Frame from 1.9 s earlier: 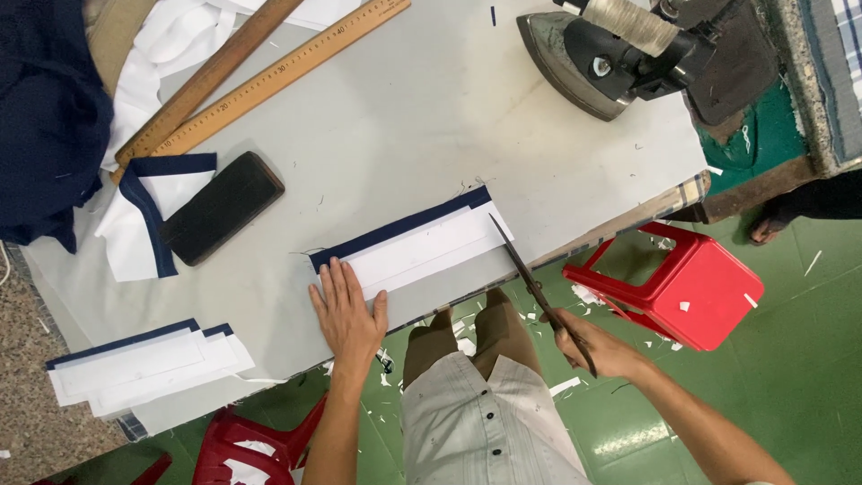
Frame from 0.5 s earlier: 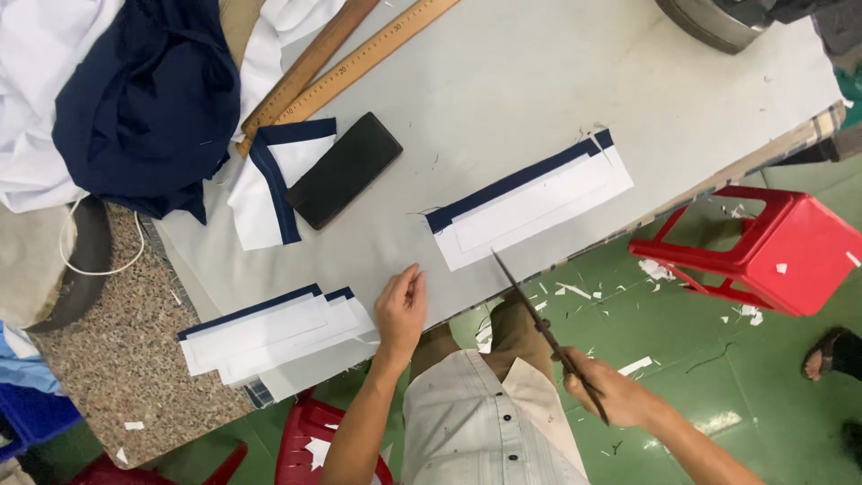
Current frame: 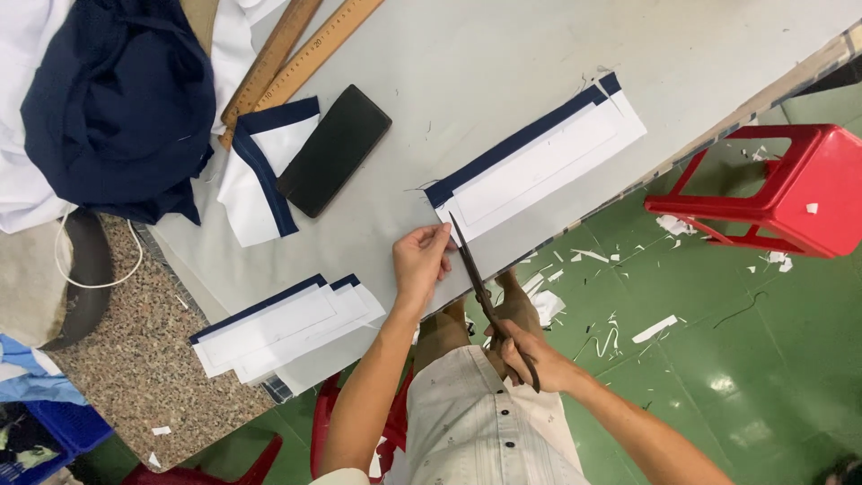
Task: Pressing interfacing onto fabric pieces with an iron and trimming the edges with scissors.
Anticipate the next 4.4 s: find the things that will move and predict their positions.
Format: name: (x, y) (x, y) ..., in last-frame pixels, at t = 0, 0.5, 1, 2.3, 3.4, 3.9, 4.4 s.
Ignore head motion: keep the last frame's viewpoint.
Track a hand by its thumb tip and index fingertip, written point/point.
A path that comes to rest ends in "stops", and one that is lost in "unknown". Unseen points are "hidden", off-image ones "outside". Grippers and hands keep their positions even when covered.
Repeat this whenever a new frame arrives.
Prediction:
large dark tailor's scissors: (482, 296) (476, 291) (492, 294) (783, 141) (698, 190) (694, 189) (747, 174)
white interfaced fabric piece with navy edge: (535, 158) (529, 163) (541, 165) (541, 165) (509, 160) stops
left hand: (446, 227)/(451, 232) (442, 227)/(446, 234) (373, 241)/(344, 223) (605, 204)/(561, 201) (603, 194)/(609, 191) (609, 194)/(613, 191) (611, 193)/(589, 198)
right hand: (501, 341)/(489, 336) (486, 332)/(481, 330) (507, 337)/(511, 325) outside/(836, 147) (764, 204)/(745, 200) (763, 204)/(745, 199) (825, 176)/(792, 176)

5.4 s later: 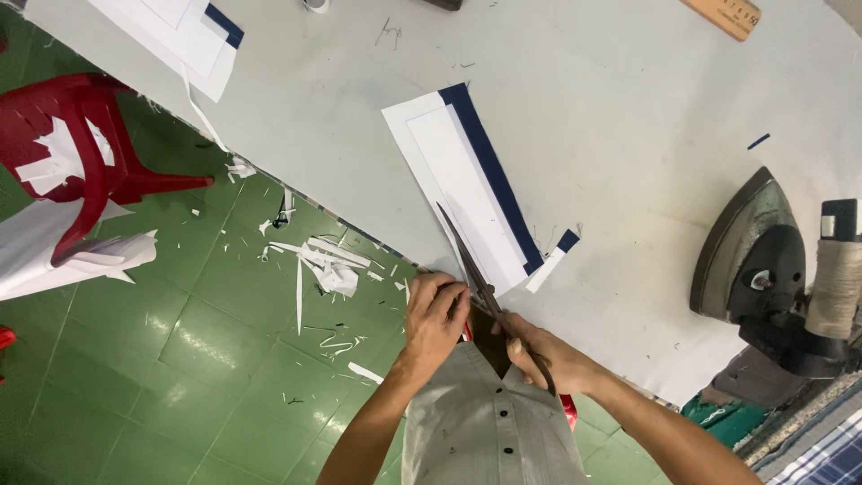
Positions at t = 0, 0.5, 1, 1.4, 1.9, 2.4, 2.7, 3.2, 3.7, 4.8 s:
large dark tailor's scissors: (485, 291) (475, 267) (460, 244) (450, 224) (464, 241) (553, 351) (549, 351) (537, 347) (527, 331) (520, 280)
white interfaced fabric piece with navy edge: (462, 189) (463, 183) (459, 182) (462, 178) (460, 190) (460, 190) (455, 193) (444, 202) (442, 201) (457, 208)
long thin white trimmed strip: (453, 252) (447, 241) (439, 230) (429, 209) (404, 246) hidden hidden hidden hidden hidden
left hand: (466, 293)/(463, 285) (466, 293)/(462, 284) (466, 293)/(462, 283) (468, 293)/(463, 284) (376, 278)/(366, 270) (434, 307)/(450, 300) (456, 261)/(481, 256) (461, 271)/(469, 269) (463, 274)/(471, 274) (474, 285)/(480, 281)
right hand: (507, 342)/(495, 332) (501, 314)/(487, 316) (484, 287)/(470, 293) (470, 267)/(461, 276) (491, 293)/(482, 292) (594, 415)/(579, 396) (597, 411)/(554, 395) (570, 412)/(544, 385) (543, 389)/(529, 364) (530, 338)/(518, 326)

